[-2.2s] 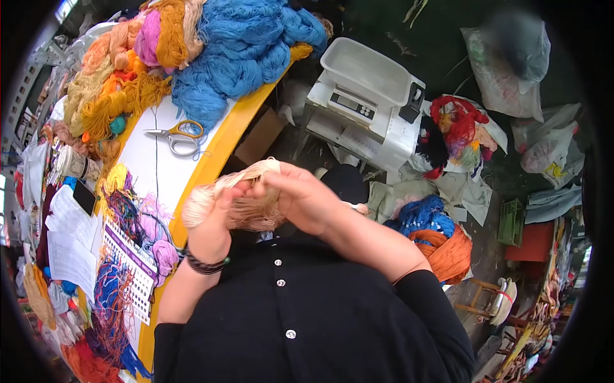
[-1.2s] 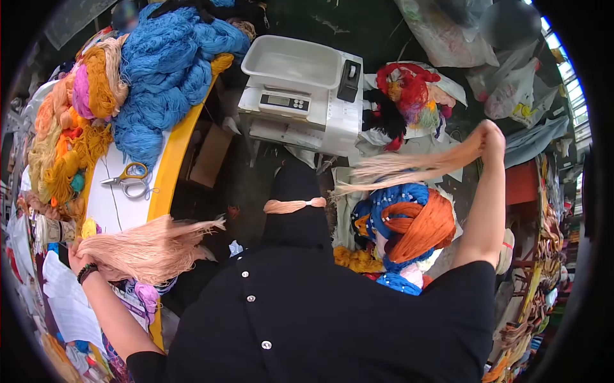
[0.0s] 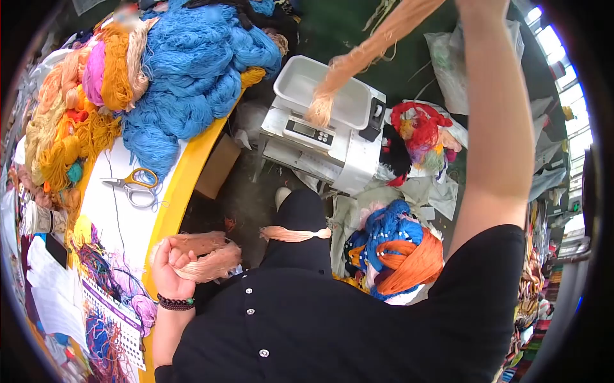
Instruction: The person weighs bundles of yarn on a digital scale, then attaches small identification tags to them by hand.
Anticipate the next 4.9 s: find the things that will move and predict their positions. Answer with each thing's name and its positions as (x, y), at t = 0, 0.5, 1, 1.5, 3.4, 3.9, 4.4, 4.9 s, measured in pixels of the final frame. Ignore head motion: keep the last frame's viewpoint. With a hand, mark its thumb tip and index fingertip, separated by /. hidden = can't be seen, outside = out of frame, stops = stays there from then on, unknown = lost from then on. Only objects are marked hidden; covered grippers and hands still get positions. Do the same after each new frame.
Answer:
large peach yarn hank: (203, 259) (201, 247) (204, 236) (202, 255) (212, 256) (213, 252) (215, 256) (220, 256)
small peach yarn bundle: (369, 50) (316, 95) (324, 101) stops
left hand: (163, 239)/(170, 243) (170, 233)/(180, 235) (214, 233)/(216, 215) (222, 251)/(224, 236) (190, 254)/(191, 255) (189, 252)/(191, 254) (192, 250)/(194, 253) (194, 251)/(196, 254)

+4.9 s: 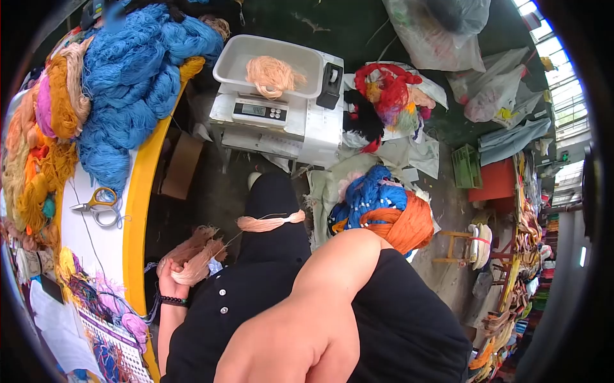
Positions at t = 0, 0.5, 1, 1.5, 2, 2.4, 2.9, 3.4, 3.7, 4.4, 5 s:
large peach yarn hank: (194, 259) (186, 259) (171, 264) (139, 288) (142, 300) (143, 311) (153, 292) (189, 263) (196, 242) (195, 235) (158, 256)
small peach yarn bundle: (273, 76) (265, 74) (231, 100) (161, 254) (160, 264) (179, 235) (189, 292) (197, 265) (192, 244) (189, 237) (178, 247)
left hand: (168, 258)/(170, 261) (164, 259)/(166, 263) (149, 253)/(156, 247) (153, 286)/(147, 258) (159, 295)/(149, 267) (117, 320)/(112, 286) (169, 284)/(186, 296) (190, 266)/(190, 258) (178, 247)/(180, 248) (174, 236)/(178, 231) (180, 254)/(183, 255)
right hand: outside (275, 102)/(275, 73) (195, 130)/(207, 135) (148, 275)/(159, 280) (149, 287)/(160, 292) (170, 241)/(179, 245) (202, 300)/(191, 292) (264, 173)/(262, 173) (317, 125)/(317, 121) (330, 123)/(332, 124) (201, 249)/(193, 239)

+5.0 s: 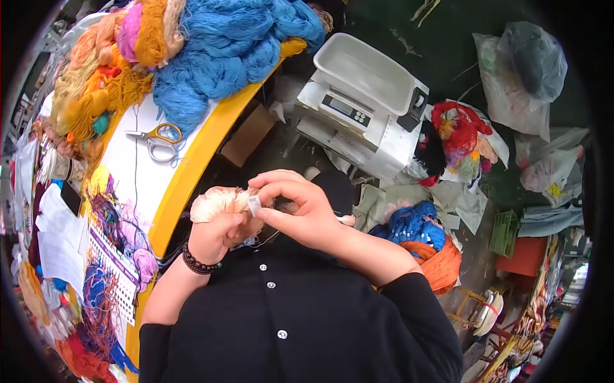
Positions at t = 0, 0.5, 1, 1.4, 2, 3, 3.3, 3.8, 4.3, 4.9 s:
large peach yarn hank: (217, 204) (196, 225) (185, 249) (204, 238) (202, 233) (200, 243) (202, 240) (175, 232) (186, 230) (187, 227)
small peach yarn bundle: (245, 201) (241, 228) (233, 228) (241, 238) (245, 229) (321, 209) (310, 226) (317, 224) stops
small white tag: (254, 204) (245, 223) (239, 220) (245, 221) (250, 219) (272, 212) (333, 226) stops
left hand: (241, 210)/(243, 212) (226, 227)/(228, 241) (221, 238)/(223, 236) (225, 233)/(229, 247) (228, 230)/(228, 232) (195, 239)/(204, 219) (181, 216)/(194, 205) (171, 237)/(195, 194) (198, 232)/(207, 216) (208, 230)/(213, 218)
right hand: (266, 212)/(262, 200) (246, 242)/(243, 229) (234, 246)/(228, 223) (241, 239)/(238, 236) (241, 231)/(241, 219) (419, 187)/(418, 179) (422, 210)/(427, 207) (191, 253)/(193, 245) (211, 235)/(212, 235) (219, 227)/(219, 226)

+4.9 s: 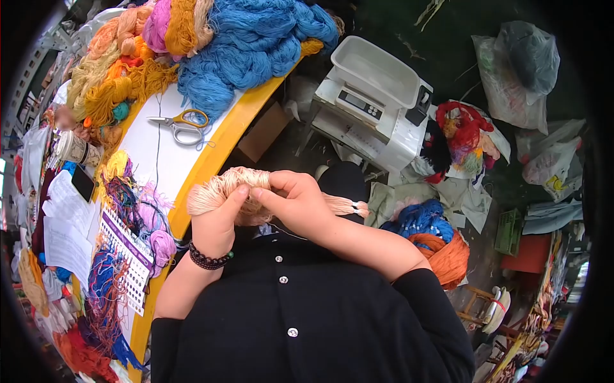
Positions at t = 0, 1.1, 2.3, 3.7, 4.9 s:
large peach yarn hank: (224, 190) (225, 191) (165, 205) hidden (253, 180)
small peach yarn bundle: hidden hidden (433, 214) hidden (372, 79)
left hand: (247, 190)/(253, 179) (108, 176)/(110, 175) (76, 166)/(78, 158) unknown
right hand: (256, 190)/(254, 192) (397, 166)/(392, 162) (516, 190)/(514, 189) unknown

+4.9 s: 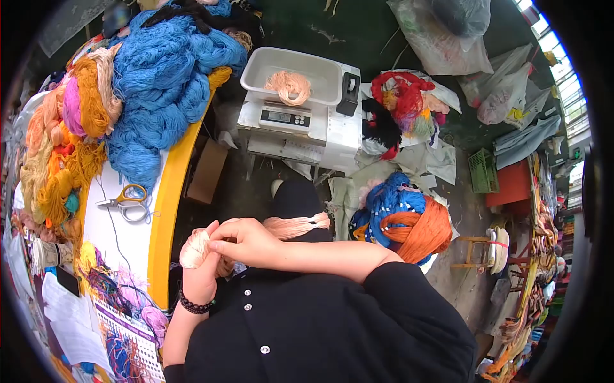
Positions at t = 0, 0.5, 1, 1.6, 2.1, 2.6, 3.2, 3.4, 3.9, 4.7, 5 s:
large peach yarn hank: (197, 249) (194, 257) (194, 257) (213, 254) (209, 262) (213, 262) (213, 265) (213, 264) (219, 263) (213, 264) (214, 261)
small white tag: hidden hidden hidden hidden hidden hidden hidden hidden hidden (326, 97) (282, 71)
left hand: (218, 248)/(215, 225) (215, 254)/(220, 244) (211, 247)/(218, 236) (179, 243)/(189, 242) (187, 259)/(190, 260) (188, 262)/(188, 260) (190, 261)/(190, 261) (190, 262)/(190, 262) (189, 264)/(191, 264) (188, 263)/(189, 264) (185, 260)/(188, 261)
right hand: (215, 247)/(214, 244) (218, 249)/(219, 254) (219, 249)/(218, 254) (251, 170)/(243, 172) unknown

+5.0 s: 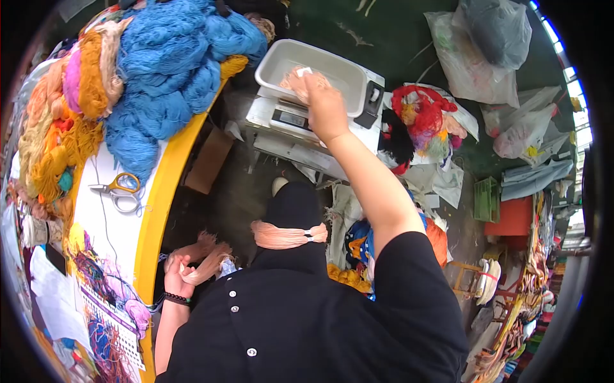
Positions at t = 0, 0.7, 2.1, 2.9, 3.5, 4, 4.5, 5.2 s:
large peach yarn hank: (203, 260) (152, 283) (149, 306) (134, 322) (145, 308) (151, 295) (160, 309) (179, 286)
small peach yarn bundle: (303, 84) (192, 245) (196, 274) (193, 280) (200, 279) (210, 271) (212, 275) (287, 241)
small white tag: (304, 72) (153, 238) (174, 293) (169, 310) (173, 298) (183, 290) (195, 299) (310, 250)
left hand: (174, 256)/(177, 257) (168, 281)/(163, 252) (173, 303)/(181, 302) (163, 313)/(167, 311) (169, 306)/(173, 304) (177, 296)/(182, 300) (189, 299)/(191, 300) (164, 277)/(169, 259)
right hand: (304, 104)/(302, 74) (166, 283)/(162, 236) (188, 306)/(180, 292) (179, 316)/(162, 300) (182, 306)/(179, 299) (190, 293)/(183, 285) (201, 298)/(199, 287) (388, 226)/(392, 219)

